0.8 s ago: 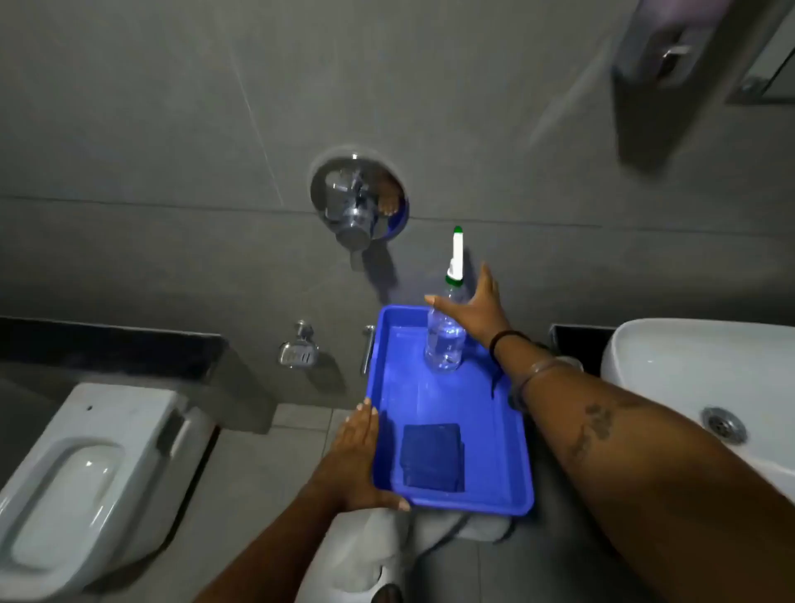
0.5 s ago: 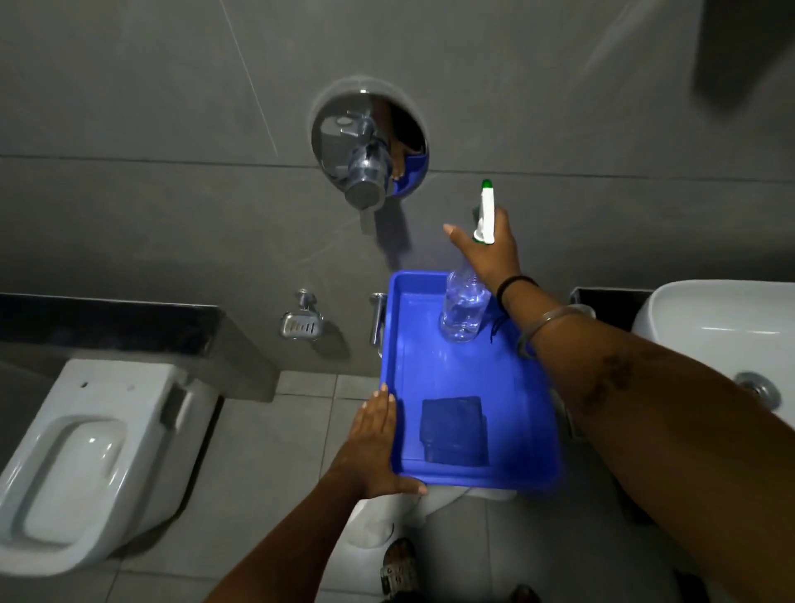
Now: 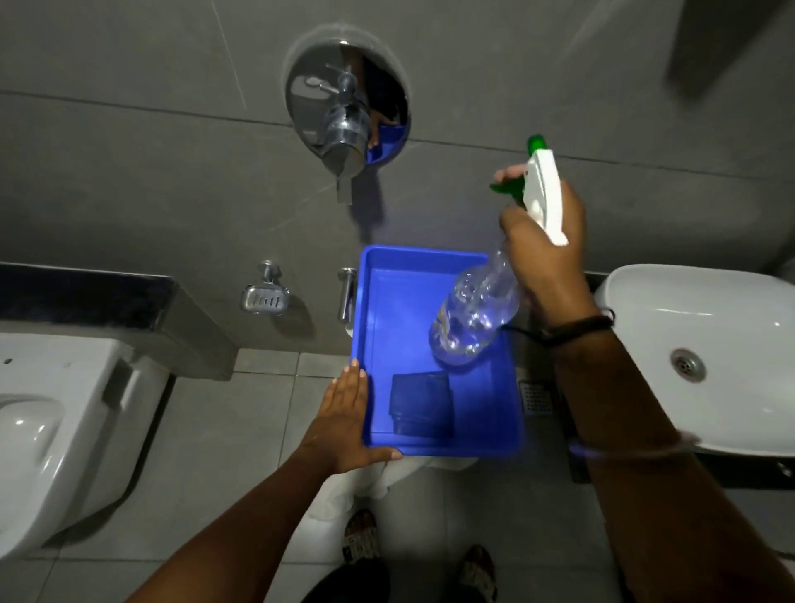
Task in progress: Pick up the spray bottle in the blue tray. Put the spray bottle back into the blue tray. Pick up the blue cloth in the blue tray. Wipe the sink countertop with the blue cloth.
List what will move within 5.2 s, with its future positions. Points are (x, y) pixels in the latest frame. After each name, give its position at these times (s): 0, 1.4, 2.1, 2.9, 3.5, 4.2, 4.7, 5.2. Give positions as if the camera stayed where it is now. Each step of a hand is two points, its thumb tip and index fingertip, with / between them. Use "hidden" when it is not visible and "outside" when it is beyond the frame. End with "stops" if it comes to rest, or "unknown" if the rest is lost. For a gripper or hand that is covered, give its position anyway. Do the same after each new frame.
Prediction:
clear spray bottle with white and green trigger: (499, 271) (481, 518) (454, 272) (443, 261) stops
folded blue cloth: (421, 404) (421, 404) (421, 404) (423, 400) (442, 393) (562, 403) (598, 460) (576, 400)
left hand: (402, 451)/(361, 368) (405, 450)/(366, 369) (402, 447)/(360, 367) (405, 399)/(393, 387) (443, 377)/(451, 381) (574, 436)/(567, 416) (651, 547)/(613, 462) (616, 485)/(589, 395)
right hand: (504, 216)/(499, 181) (443, 458)/(440, 437) (464, 229)/(470, 208) (429, 392)/(451, 396) (464, 386)/(471, 382) (732, 448)/(717, 439) (700, 407)/(695, 398) (677, 403)/(695, 388)

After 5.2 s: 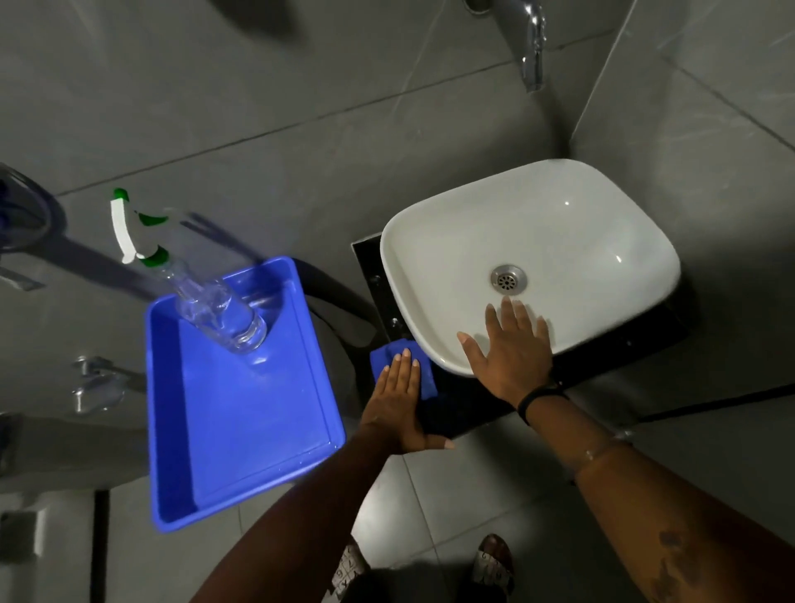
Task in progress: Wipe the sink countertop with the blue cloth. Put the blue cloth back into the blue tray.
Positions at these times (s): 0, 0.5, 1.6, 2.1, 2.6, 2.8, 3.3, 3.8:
folded blue cloth: (402, 369) (354, 255) (447, 423) (525, 399) (681, 325) (642, 351) (477, 414) (250, 449)
left hand: (453, 440)/(414, 358) (391, 315)/(372, 250) (435, 422)/(411, 367) (475, 310)/(418, 273) (470, 315)/(411, 273) (473, 312)/(413, 271) (446, 335)/(395, 301) (262, 429)/(281, 418)
right hand: (466, 338)/(493, 311) (465, 340)/(493, 315) (446, 449)/(466, 402) (491, 441)/(504, 390) (610, 344)/(640, 321) (561, 372)/(598, 344) (450, 447)/(445, 400) (289, 423)/(282, 403)

